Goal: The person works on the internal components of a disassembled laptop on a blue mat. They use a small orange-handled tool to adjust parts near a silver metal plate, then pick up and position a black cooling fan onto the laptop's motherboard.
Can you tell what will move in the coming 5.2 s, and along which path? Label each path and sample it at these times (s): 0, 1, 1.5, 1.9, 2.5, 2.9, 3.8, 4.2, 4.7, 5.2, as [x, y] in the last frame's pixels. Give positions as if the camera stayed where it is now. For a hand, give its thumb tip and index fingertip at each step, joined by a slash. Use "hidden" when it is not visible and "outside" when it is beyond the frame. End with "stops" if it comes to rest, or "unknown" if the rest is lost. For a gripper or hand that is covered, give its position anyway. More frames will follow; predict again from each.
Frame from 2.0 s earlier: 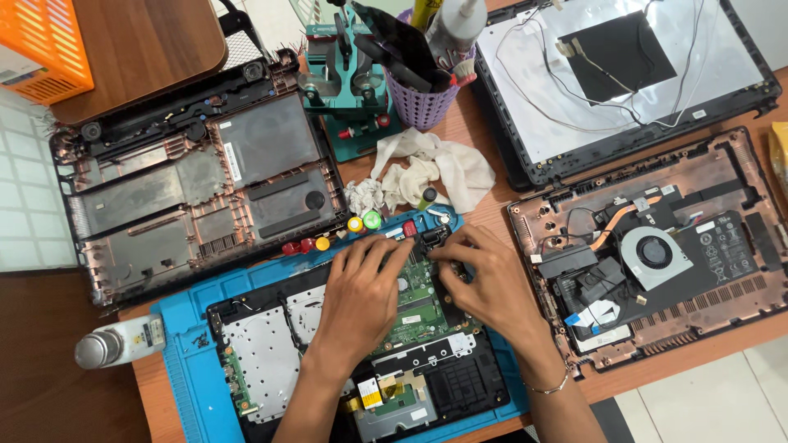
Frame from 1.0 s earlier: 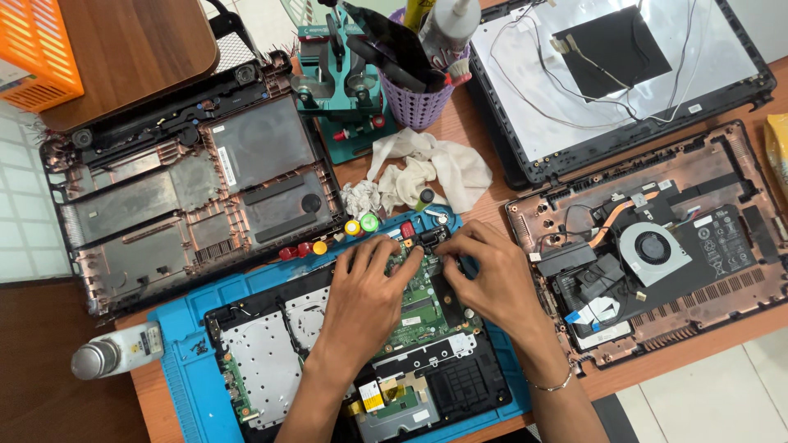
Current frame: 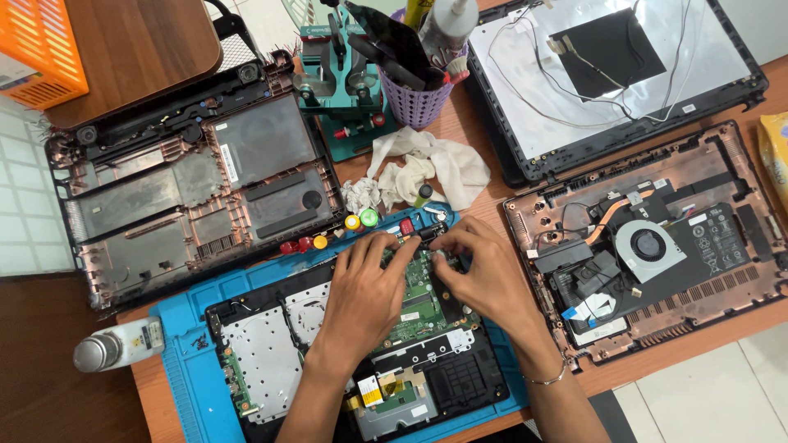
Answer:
left hand: [400, 276]/[413, 239] [400, 280]/[412, 247] [400, 283]/[417, 248] [405, 283]/[417, 248] [405, 287]/[421, 248] [410, 278]/[418, 247] [415, 278]/[422, 247] [411, 295]/[429, 250] [421, 292]/[430, 249] [408, 291]/[420, 252]
right hand: [437, 258]/[436, 247] [438, 259]/[438, 249] [430, 260]/[437, 254] [446, 250]/[449, 244] [439, 263]/[436, 248] [442, 264]/[434, 251] [442, 259]/[439, 247] [450, 253]/[448, 244] [452, 254]/[451, 246] [448, 261]/[441, 250]

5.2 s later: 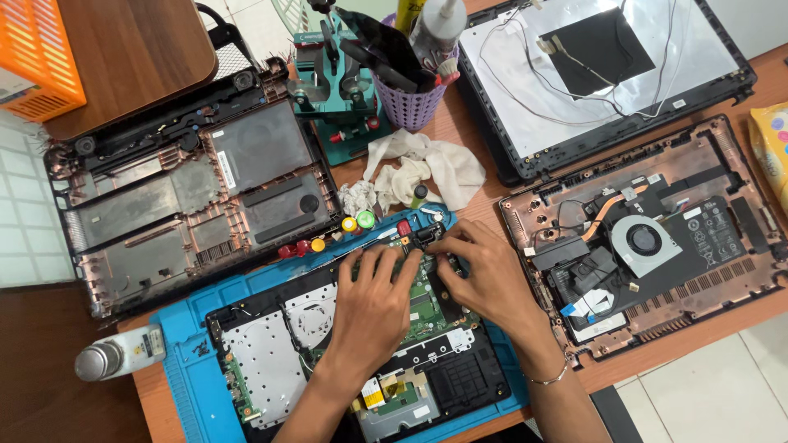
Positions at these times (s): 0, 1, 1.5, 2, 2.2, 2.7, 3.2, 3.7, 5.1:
left hand: [402, 290]/[413, 251] [375, 293]/[391, 258] [373, 295]/[391, 255] [369, 300]/[392, 256] [367, 312]/[392, 268] [206, 389]/[190, 375] [217, 389]/[207, 374] [205, 371]/[203, 367] [212, 370]/[208, 365]
right hand: [441, 260]/[433, 249] [432, 279]/[410, 256] [438, 279]/[415, 262] [437, 277]/[419, 266] [434, 274]/[420, 263] [430, 274]/[441, 251] [440, 276]/[445, 253] [438, 268]/[443, 246] [437, 262]/[441, 242]

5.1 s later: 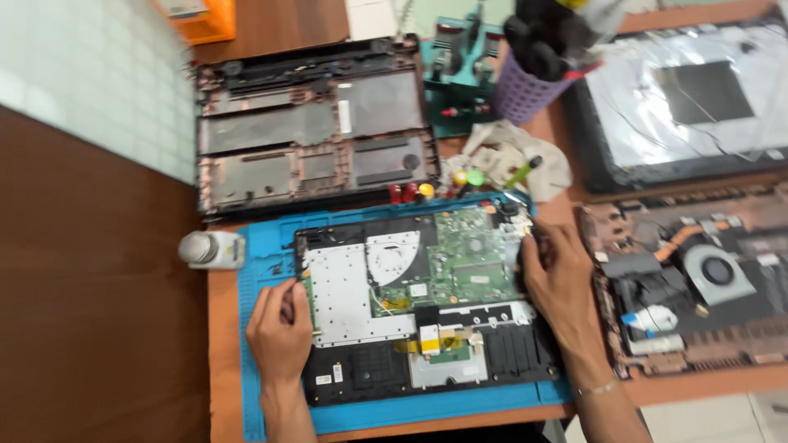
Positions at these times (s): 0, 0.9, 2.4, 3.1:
silver and black cooling fan: [717, 273] [717, 273] [706, 264] [734, 268]
left hand: [298, 286]/[295, 282] [326, 286]/[325, 279] [668, 259]/[704, 240] [692, 253]/[701, 241]
right hand: [527, 239]/[533, 221] [545, 244]/[555, 224] [746, 277]/[765, 255] [778, 281]/outside

